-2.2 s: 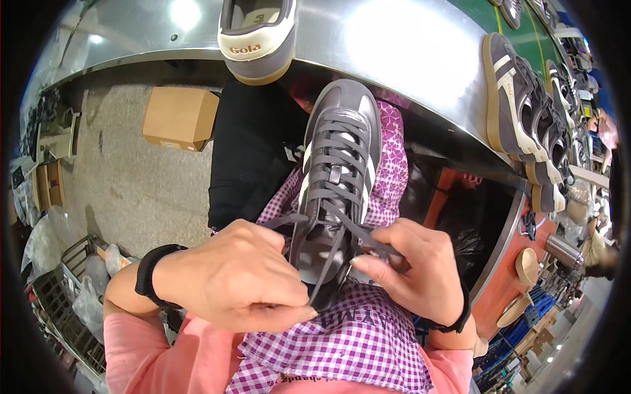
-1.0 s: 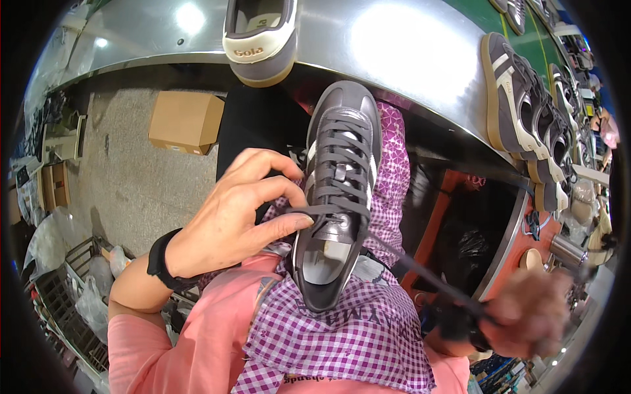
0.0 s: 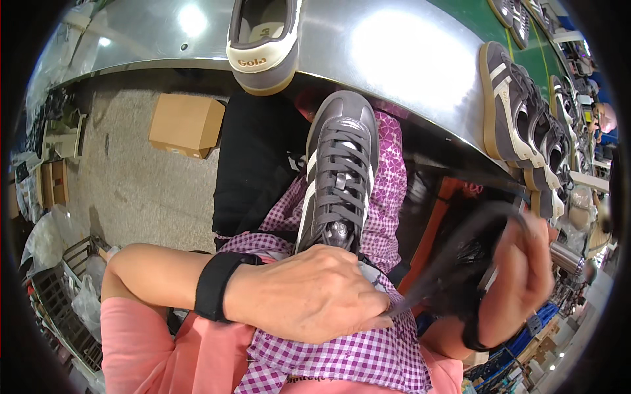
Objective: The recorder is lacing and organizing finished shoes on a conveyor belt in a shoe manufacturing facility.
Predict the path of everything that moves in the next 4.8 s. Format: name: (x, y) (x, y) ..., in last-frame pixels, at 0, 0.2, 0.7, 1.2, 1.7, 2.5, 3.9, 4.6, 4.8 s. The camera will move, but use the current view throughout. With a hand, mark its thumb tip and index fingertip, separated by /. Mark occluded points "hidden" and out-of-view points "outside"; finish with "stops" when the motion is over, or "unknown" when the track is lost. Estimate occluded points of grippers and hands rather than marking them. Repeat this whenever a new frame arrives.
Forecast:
grey sneaker with white stripes: (337, 192) (342, 184) (337, 195) (339, 194) (364, 179) outside outside stops
grey sneaker with white stripes: (264, 35) (264, 35) (264, 35) (264, 35) (270, 8) outside outside stops
grey sneaker with white stripes: hidden hidden outside outside outside outside outside (343, 169) (333, 203)
left hand: (366, 332)/(361, 310) (369, 319)/(354, 301) (324, 217)/(334, 203) (333, 286)/(324, 286) (289, 92)/(314, 31) outside (367, 30)/outside (306, 186)/(310, 105) (297, 224)/(304, 149)
right hand: (517, 258)/(529, 241) (372, 305)/(407, 222) (371, 224)/(379, 222) (336, 246)/(372, 186) (381, 231)/(412, 180) (428, 89)/(442, 69) (449, 85)/(457, 63) (354, 201)/(386, 146) (341, 221)/(371, 160)

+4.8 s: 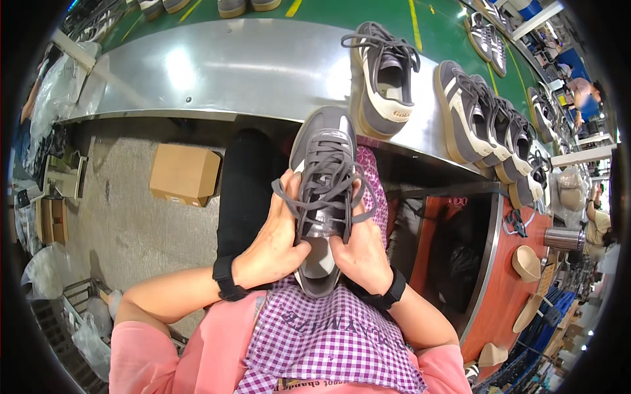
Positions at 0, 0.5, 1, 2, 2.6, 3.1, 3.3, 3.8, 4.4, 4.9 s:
grey sneaker with white stripes: (323, 200) (320, 218) (315, 212) stops
left hand: (298, 241)/(299, 176) (299, 268)/(295, 199) (301, 265)/(298, 246) (297, 216)/(294, 196) (307, 238)/(298, 222) (293, 226)/(294, 214) (299, 231)/(292, 210) (311, 250)/(304, 240) (299, 214)/(304, 200) (297, 204)/(293, 212)
right hand: (335, 234)/(352, 180) (332, 264)/(347, 202) (352, 266)/(349, 244) (342, 200)/(348, 193) (352, 222)/(349, 205) (357, 200)/(360, 207) (355, 208)/(355, 203) (366, 223)/(361, 205) (338, 249)/(346, 237) (326, 256)/(335, 238)

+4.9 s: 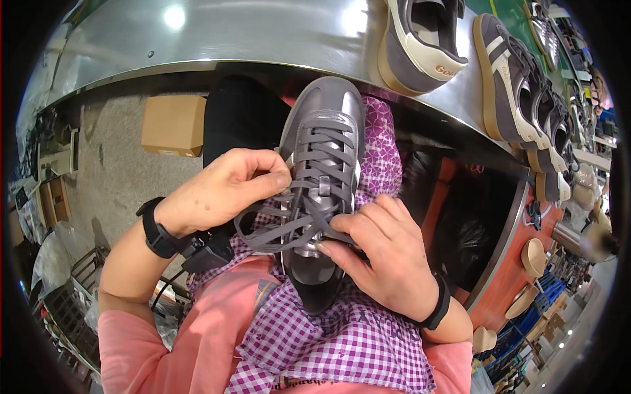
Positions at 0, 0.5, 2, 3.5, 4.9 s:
grey sneaker with white stripes: (321, 194) (322, 193) (329, 190) (327, 193) (336, 183)
left hand: (292, 181)/(286, 191) (290, 195)/(294, 206) (294, 278)/(283, 262) (296, 289)/(300, 277) (371, 337)/(357, 316)
right hand: (327, 249)/(340, 230) (332, 235)/(339, 224) (382, 223)/(386, 192) (399, 241)/(402, 222) (410, 317)/(493, 214)

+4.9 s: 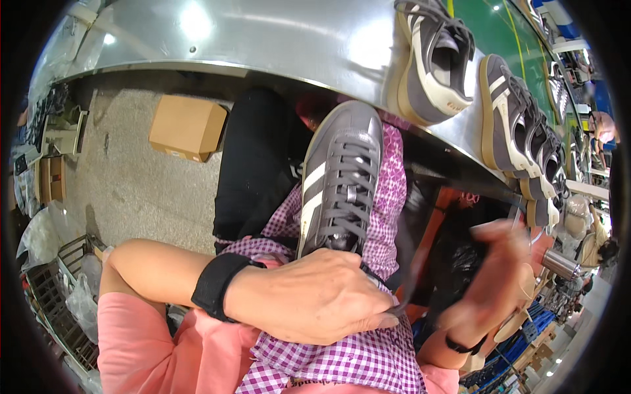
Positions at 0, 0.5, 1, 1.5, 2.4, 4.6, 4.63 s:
grey sneaker with white stripes: (341, 202) (343, 210) (337, 209) (310, 130) (291, 28) stops
grey sneaker with white stripes: (434, 61) (434, 61) (434, 61) (434, 61) (434, 61) (391, 97) (382, 113)
grey sneaker with white stripes: hidden outside outside outside outside (162, 4) (162, 4)
grey sneaker with white stripes: hidden outside outside outside outside (214, 1) (214, 1)
left hand: (375, 338)/(362, 319) (310, 214)/(316, 195) (291, 222)/(284, 217) (288, 160)/(267, 73) outside (325, 167)/(323, 103) (328, 176)/(322, 107)
right hand: (414, 312)/(483, 225) (348, 274)/(362, 269) (332, 260)/(374, 197) (428, 153)/(432, 124) (446, 116)/(455, 97) (399, 117)/(430, 82) (391, 138)/(425, 96)

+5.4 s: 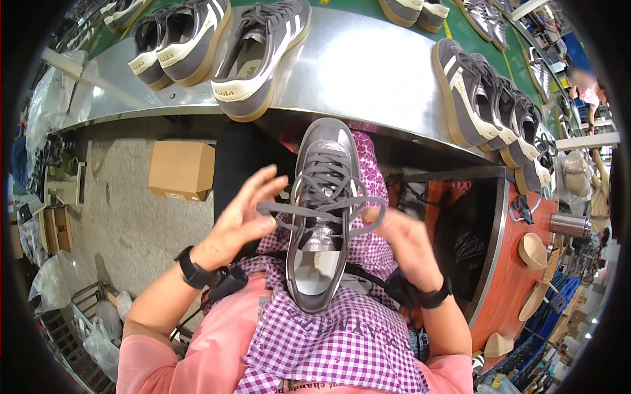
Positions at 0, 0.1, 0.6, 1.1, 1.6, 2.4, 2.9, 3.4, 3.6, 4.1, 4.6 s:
left hand: (281, 231)/(278, 168) (291, 224)/(287, 158) (307, 171)/(307, 156) (306, 182)/(305, 168) (314, 195)/(313, 181) (302, 206)/(287, 204) (311, 254)/(326, 229) (311, 228)/(315, 188) (308, 237)/(305, 209) (262, 286)/(250, 269) (288, 232)/(286, 208)
right hand: (371, 231)/(370, 198) (374, 209)/(374, 179) (346, 178)/(348, 165) (352, 183)/(354, 169) (347, 191)/(342, 175) (349, 207)/(365, 209) (353, 194)/(356, 185) (370, 222)/(357, 207) (373, 221)/(365, 203) (353, 220)/(361, 212) (379, 208)/(386, 189)

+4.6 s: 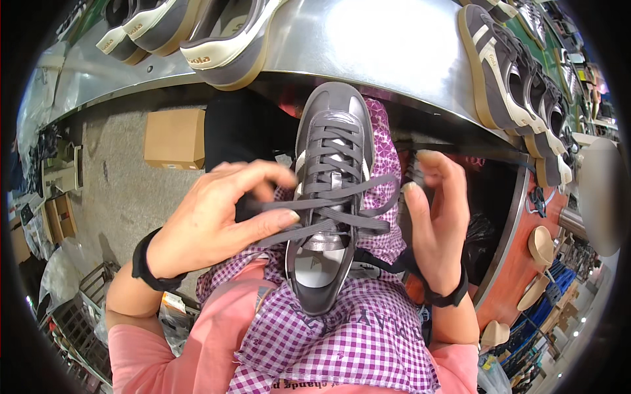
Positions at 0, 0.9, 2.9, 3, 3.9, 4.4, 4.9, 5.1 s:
grey sneaker with white stripes: (234, 32) (234, 32) (234, 32) (234, 32) (234, 32) (234, 32) outside (276, 6)
grey sneaker with white stripes: (328, 197) (330, 200) (326, 187) (328, 183) (349, 198) (340, 192) (346, 191) (382, 153)
left hand: (288, 229)/(285, 199) (219, 330)/(219, 315) (399, 329)/(374, 316) (402, 323)/(376, 313) (356, 198)/(379, 163) (365, 238)/(358, 229) (275, 64)/(284, 14) (271, 92)/(306, 41)
right hand: (397, 200)/(406, 177) (429, 261)/(409, 265) (456, 282)/(480, 218) (422, 306)/(463, 212) (380, 239)/(377, 235) (386, 221)/(386, 214) (361, 242)/(389, 180) (399, 204)/(442, 146)

